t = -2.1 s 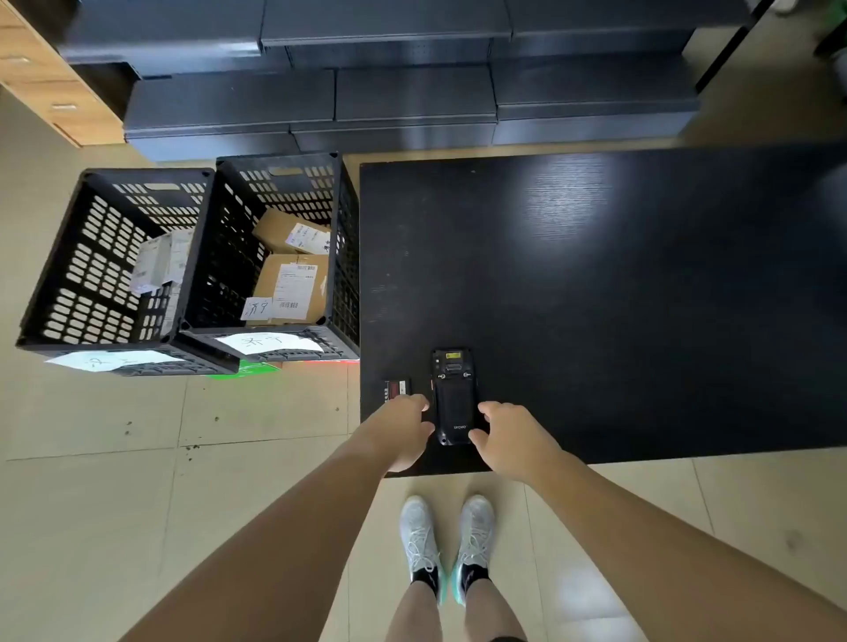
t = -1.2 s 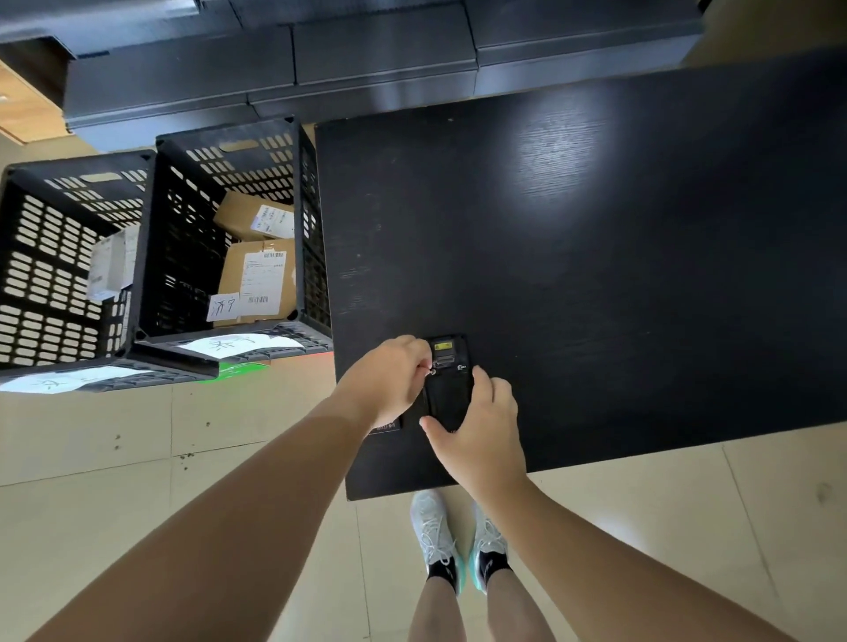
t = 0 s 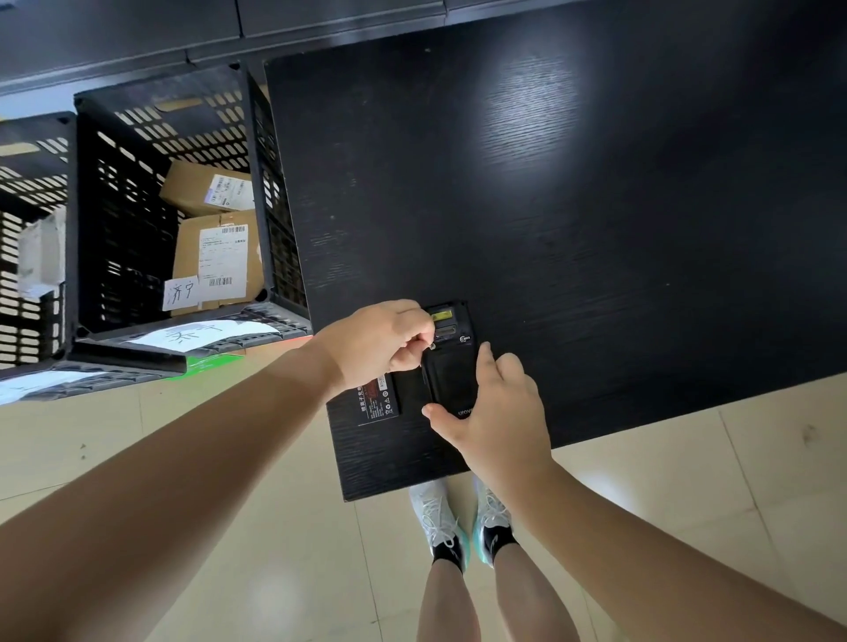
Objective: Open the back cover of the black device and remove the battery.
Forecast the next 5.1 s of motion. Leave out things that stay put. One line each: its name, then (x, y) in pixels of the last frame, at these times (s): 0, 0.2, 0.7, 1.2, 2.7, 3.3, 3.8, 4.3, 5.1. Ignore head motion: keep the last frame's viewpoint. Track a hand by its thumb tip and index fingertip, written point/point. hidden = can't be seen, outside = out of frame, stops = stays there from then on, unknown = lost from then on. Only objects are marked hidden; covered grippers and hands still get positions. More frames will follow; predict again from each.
black back cover: (454, 375) (454, 375) (454, 375) (454, 375) (454, 375) (454, 375) (454, 375) (451, 377) (486, 354)
left hand: (388, 343)/(415, 346) (384, 344)/(414, 346) (379, 343)/(411, 351) (422, 346)/(419, 336) (496, 386)/(406, 358) (499, 386)/(408, 358) (479, 401)/(406, 356) (472, 420)/(422, 355) (474, 379)/(445, 331)
right hand: (427, 403)/(489, 341) (426, 402)/(490, 338) (425, 400)/(489, 335) (460, 383)/(491, 337) (475, 327)/(478, 328) (471, 323)/(464, 325) (472, 378)/(455, 345) (468, 369)/(448, 345) (488, 354)/(501, 323)

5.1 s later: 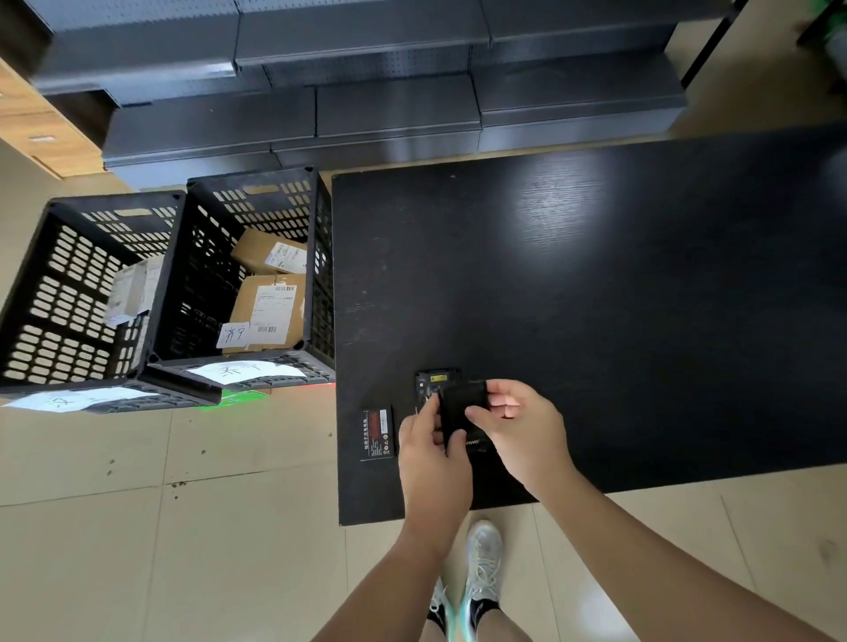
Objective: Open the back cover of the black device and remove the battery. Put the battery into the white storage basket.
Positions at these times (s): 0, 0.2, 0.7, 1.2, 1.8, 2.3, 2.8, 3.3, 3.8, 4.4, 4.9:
black back cover: (463, 410) (520, 411) (541, 421) (531, 430) stops
left hand: (455, 431)/(437, 390) (502, 429)/(489, 392) (521, 441)/(514, 411) (478, 441)/(468, 408) (437, 456)/(426, 404) (438, 457)/(425, 413) (428, 471)/(419, 442) (437, 451)/(425, 431) (430, 450)/(422, 433) (438, 456)/(436, 454) (442, 447)/(431, 437)
right hand: (469, 412)/(480, 389) (525, 412)/(535, 389) (541, 423)/(551, 407) (515, 422)/(518, 401) (455, 452)/(451, 399) (461, 459)/(457, 412) (467, 458)/(463, 421) (464, 449)/(469, 423) (468, 450)/(466, 430) (460, 452)/(467, 433) (457, 437)/(470, 430)

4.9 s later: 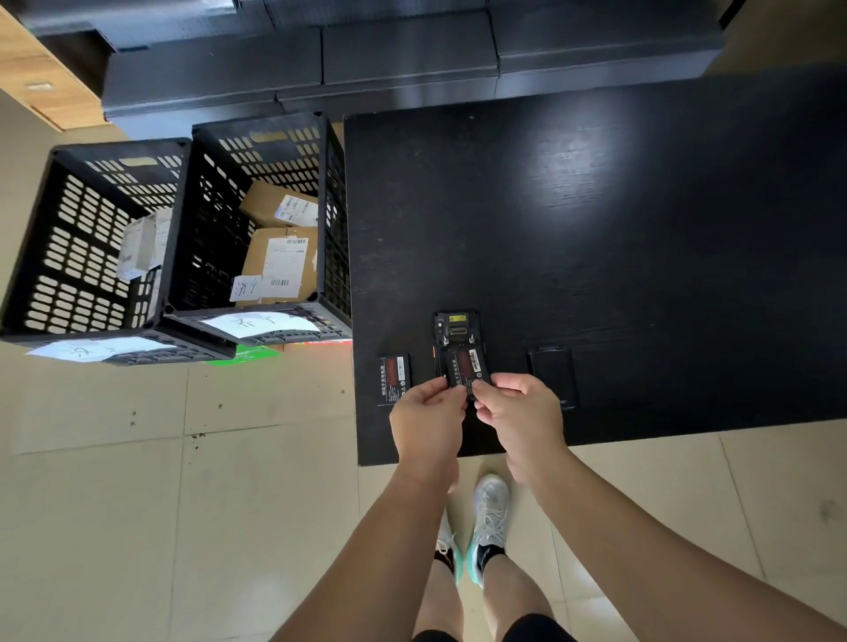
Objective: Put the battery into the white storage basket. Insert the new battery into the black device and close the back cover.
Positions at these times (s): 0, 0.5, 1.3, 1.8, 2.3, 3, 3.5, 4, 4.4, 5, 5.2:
black battery with red label: (466, 372) (493, 368) hidden hidden outside outside outside outside outside outside hidden
left hand: (460, 392)/(449, 383) (469, 385)/(485, 370) outside unknown
right hand: (475, 382)/(489, 377) (500, 381)/(494, 373) outside unknown

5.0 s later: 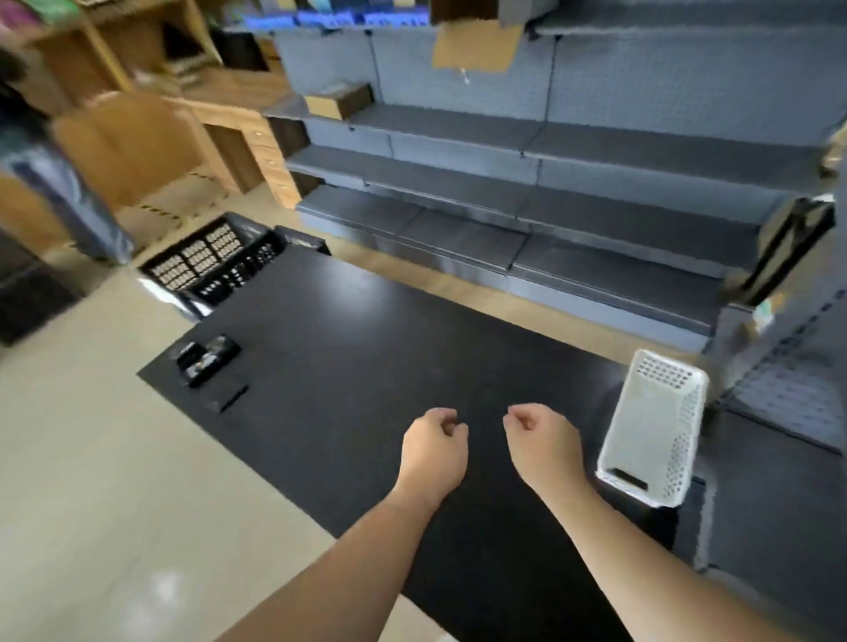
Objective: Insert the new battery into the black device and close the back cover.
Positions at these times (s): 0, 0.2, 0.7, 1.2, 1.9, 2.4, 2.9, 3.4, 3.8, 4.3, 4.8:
black battery with red label: (187, 353) (187, 353) (187, 353) (187, 353) (187, 353) (187, 353) (187, 353) (188, 347) (201, 364) stops
left hand: (460, 424)/(456, 413) (284, 425)/(280, 417) outside outside outside (126, 318)/(138, 320) (158, 344)/(172, 346) (169, 341)/(174, 341) (185, 355)/(189, 355) stops
right hand: (508, 416)/(508, 410) (327, 405)/(330, 389) (28, 522)/(33, 522) outside outside (133, 318)/(150, 318) (166, 349)/(189, 352) (167, 342)/(187, 340) (177, 367)/(191, 358) (180, 372)/(199, 362) (185, 371)/(203, 364)

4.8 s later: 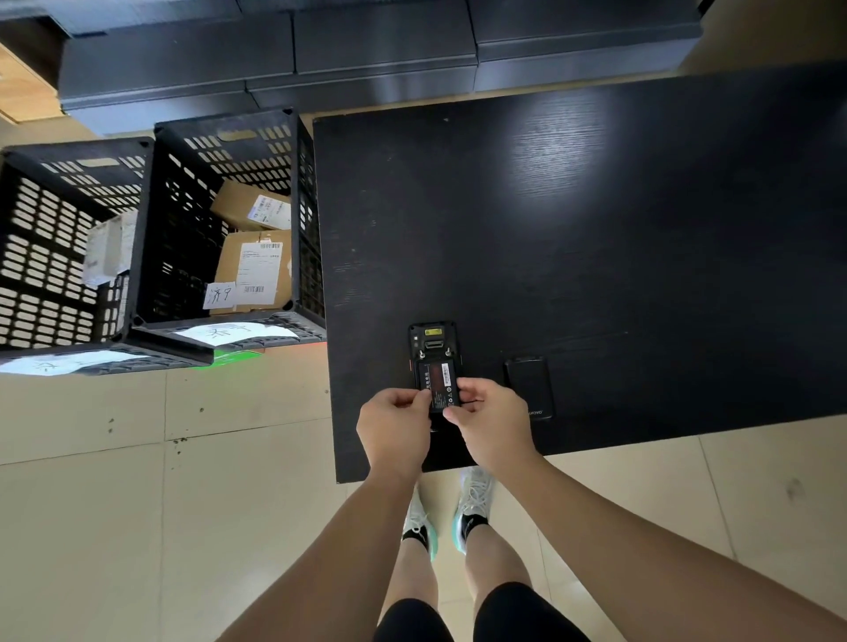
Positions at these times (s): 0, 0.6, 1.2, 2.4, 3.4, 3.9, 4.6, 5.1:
black back cover: (529, 385) (529, 385) (529, 385) (526, 385) (443, 382) (439, 385) stops
left hand: (422, 390)/(427, 397) (423, 392)/(416, 387) (428, 401)/(412, 386) (509, 396)/(506, 389) (428, 383)/(422, 377) (421, 388)/(417, 381) stops
right hand: (450, 412)/(453, 383) (450, 410)/(460, 384) (452, 400)/(461, 381) (546, 388)/(552, 381) (461, 382)/(464, 371) (455, 386)/(456, 375) stops

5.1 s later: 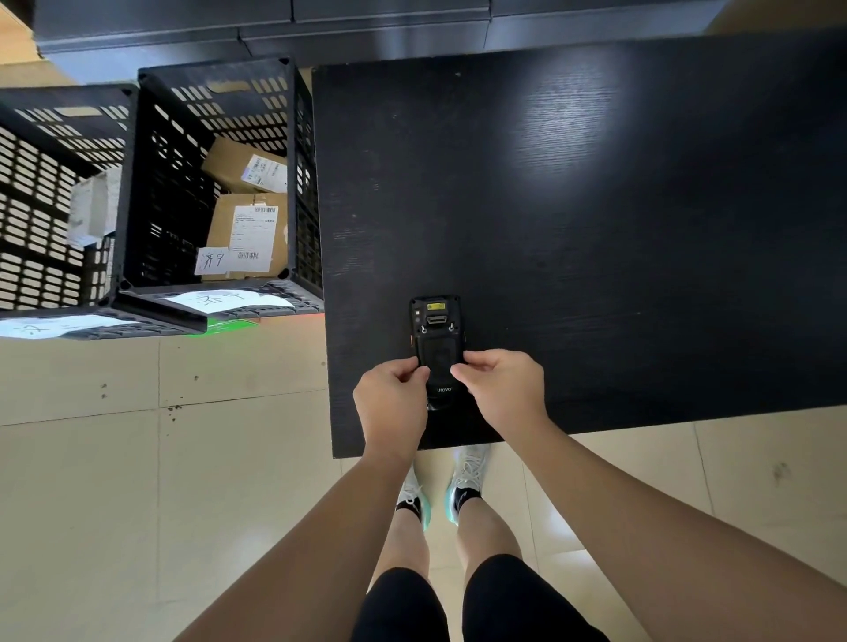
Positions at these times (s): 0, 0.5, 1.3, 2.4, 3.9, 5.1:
left hand: (423, 367)/(419, 359) (426, 332)/(402, 324) (424, 343)/(411, 334) (417, 324)/(420, 328) (395, 335)/(403, 340) (429, 352)/(407, 323)
right hand: (459, 365)/(465, 352) (451, 331)/(469, 323) (447, 334)/(462, 326) (434, 338)/(464, 325) stops

